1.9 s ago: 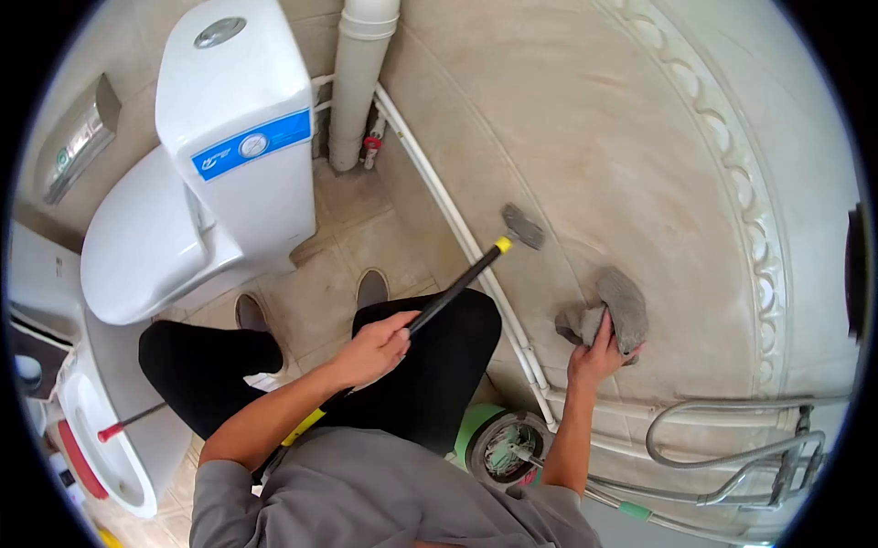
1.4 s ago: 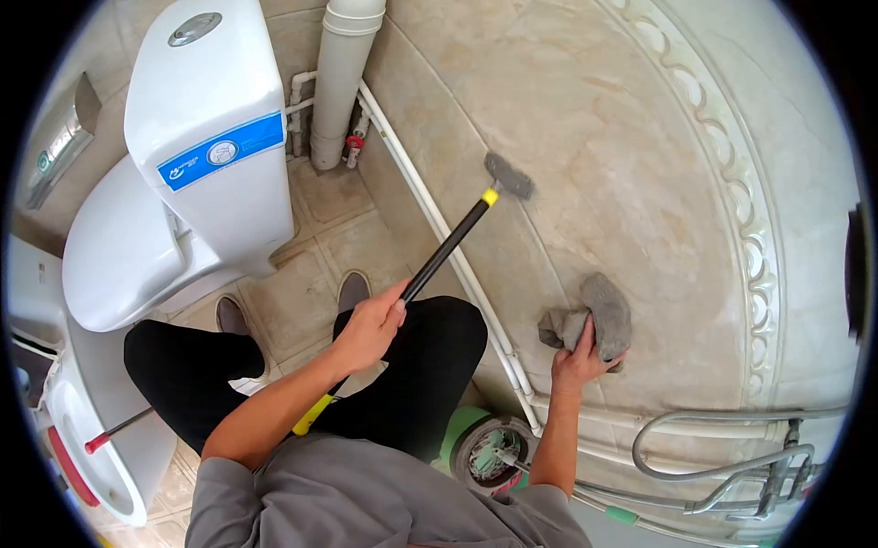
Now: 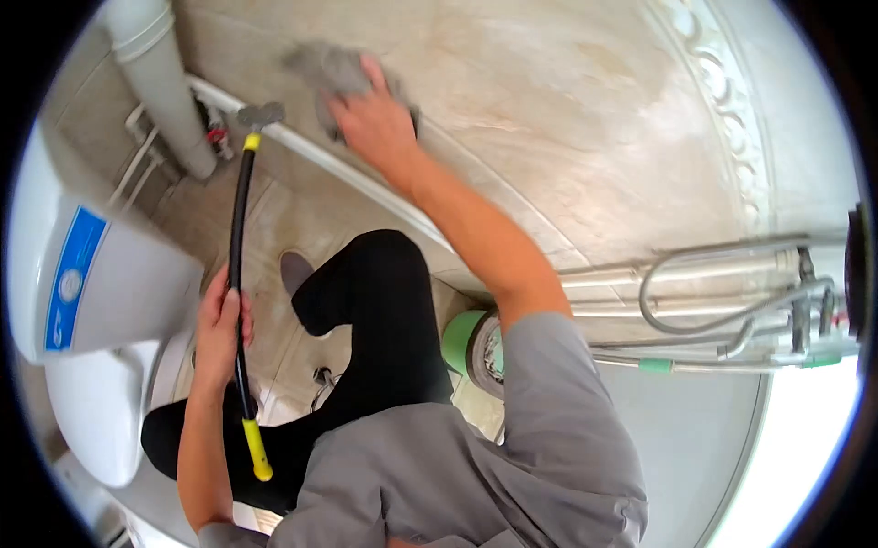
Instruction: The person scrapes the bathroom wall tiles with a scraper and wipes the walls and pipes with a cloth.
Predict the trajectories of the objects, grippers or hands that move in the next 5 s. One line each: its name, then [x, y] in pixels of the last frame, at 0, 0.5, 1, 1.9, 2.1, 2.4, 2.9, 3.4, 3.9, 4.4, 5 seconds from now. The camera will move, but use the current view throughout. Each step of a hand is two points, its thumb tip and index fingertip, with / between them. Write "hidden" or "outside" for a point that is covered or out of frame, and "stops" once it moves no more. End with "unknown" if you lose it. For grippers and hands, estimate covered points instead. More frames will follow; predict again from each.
long black and yellow scraper: [235, 274] [247, 313] [239, 284] [249, 314] [246, 306] [251, 302] [238, 313] [230, 304] [225, 311] [224, 326] [235, 308]
gray cleaning cloth: [346, 85] [542, 205] [495, 178] [553, 249] [606, 237] [518, 255] [449, 180] [414, 186] [314, 104] [478, 211] [235, 77]
left hand: [235, 288]/[236, 262] [245, 330]/[249, 303] [238, 300]/[240, 272] [246, 328]/[248, 297] [245, 322]/[248, 293] [252, 322]/[254, 292] [241, 337]/[236, 303] [234, 322]/[230, 290] [231, 338]/[224, 308] [227, 344]/[220, 314] [240, 329]/[233, 307]
right hand: [355, 118]/[337, 100] [499, 206]/[536, 176] [489, 201]/[480, 181] [536, 244]/[550, 247] [588, 221]/[615, 221] [501, 260]/[526, 249] [433, 201]/[436, 178] [407, 202]/[413, 174] [322, 131]/[318, 113] [469, 218]/[482, 183] [224, 82]/[226, 71]

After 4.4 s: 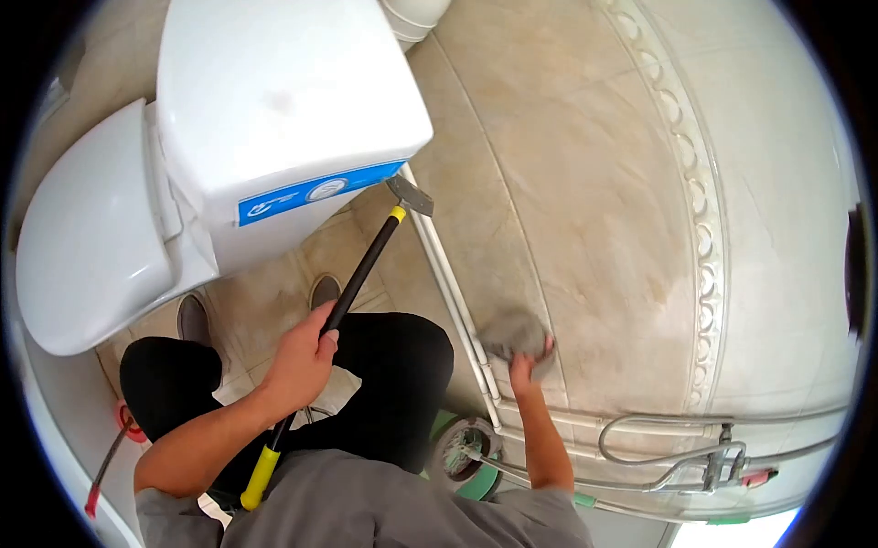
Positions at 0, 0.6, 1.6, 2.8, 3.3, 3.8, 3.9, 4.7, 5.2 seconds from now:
long black and yellow scraper: [333, 321] [324, 307] [315, 323] [336, 327] [325, 309] [367, 344] [370, 347] [495, 429] [484, 448]
gray cleaning cloth: [517, 340] [419, 123] [471, 270] [620, 170] [452, 214] [636, 336] [638, 301] [499, 414] [464, 448]
left hand: [331, 337]/[332, 308] [324, 327]/[319, 304] [318, 337]/[317, 310] [340, 336]/[340, 309] [328, 309]/[325, 285] [365, 360]/[374, 330] [370, 362]/[375, 332] [506, 443]/[499, 428] [483, 457]/[483, 449]
right hand: [509, 341]/[530, 322] [410, 119]/[415, 110] [465, 282]/[474, 262] [624, 194]/[630, 176] [435, 206]/[447, 187] [645, 343]/[653, 329] [641, 301]/[653, 295] [536, 403]/[512, 383] [500, 436]/[486, 420]

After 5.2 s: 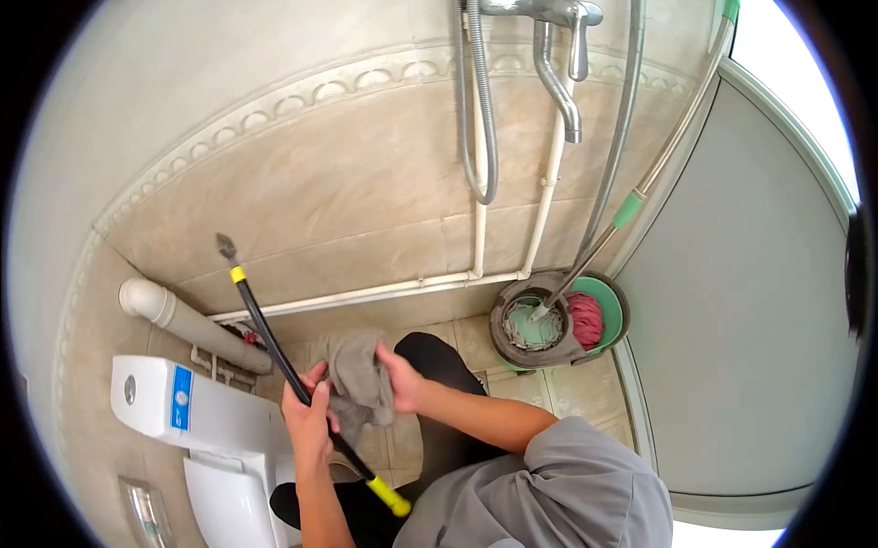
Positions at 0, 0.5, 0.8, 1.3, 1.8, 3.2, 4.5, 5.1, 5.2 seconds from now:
long black and yellow scraper: [296, 386] [293, 402] [281, 418] [291, 418] [290, 417] [325, 417] [323, 425] stops
gray cleaning cloth: [358, 379] [529, 152] [516, 75] [521, 162] [522, 139] [518, 196] [513, 219] [511, 229] [506, 244]
left hand: [322, 384]/[309, 383] [308, 407]/[306, 408] [294, 419]/[297, 433] [298, 424]/[307, 436] [301, 425]/[307, 433] [336, 425]/[341, 434] [335, 435]/[338, 431] [339, 429]/[343, 426] [340, 431]/[344, 427]
right hand: [376, 341]/[339, 354] [502, 168]/[535, 133] [490, 86]/[521, 44] [504, 176]/[517, 137] [505, 156]/[513, 114] [501, 211]/[504, 199] [483, 215]/[494, 214] [497, 209]/[497, 204] [497, 223]/[498, 217]

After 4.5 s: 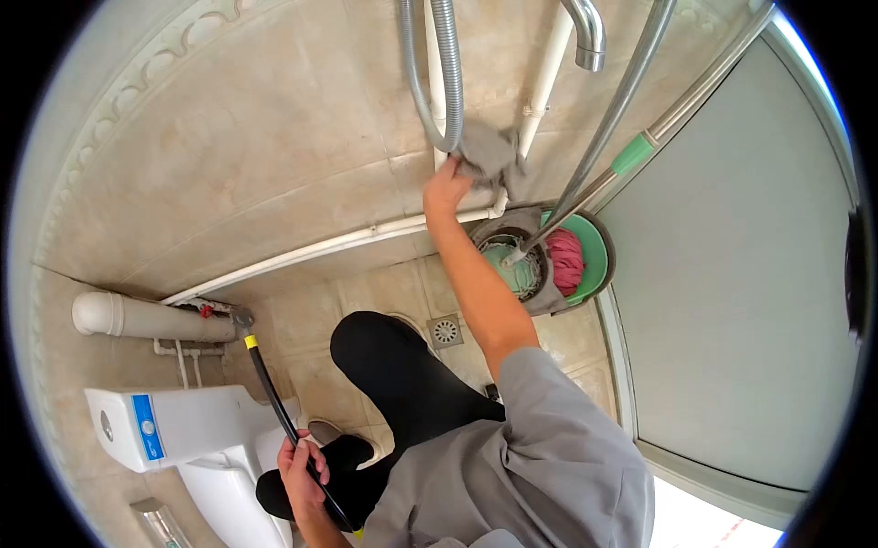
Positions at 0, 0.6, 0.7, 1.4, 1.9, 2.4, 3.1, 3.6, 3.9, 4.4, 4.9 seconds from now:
long black and yellow scraper: [289, 430] [296, 427] [296, 426] [261, 411] [276, 420] [285, 439] [251, 409] [275, 416] [281, 408] [245, 437] [276, 523]
gray cleaning cloth: [487, 156] [485, 169] [478, 186] [331, 172] [274, 253] [330, 249] [238, 274] [376, 227] [398, 228] [397, 251] [257, 322]
left hand: [303, 440]/[306, 433] [307, 430]/[310, 425] [307, 432]/[311, 426] [263, 416]/[270, 409] [277, 418]/[269, 405] [281, 432]/[273, 416] [253, 407]/[245, 397] [274, 409]/[265, 394] [279, 395]/[270, 381] [250, 428]/[235, 403] [280, 518]/[268, 503]
right hand: [450, 152]/[463, 149] [467, 145]/[466, 138] [467, 160]/[467, 151] [311, 196]/[302, 164] [298, 264]/[291, 260] [348, 261]/[323, 250] [248, 287]/[234, 280] [393, 246]/[371, 228] [401, 249]/[388, 232] [403, 234]/[397, 218] [250, 305]/[235, 294]

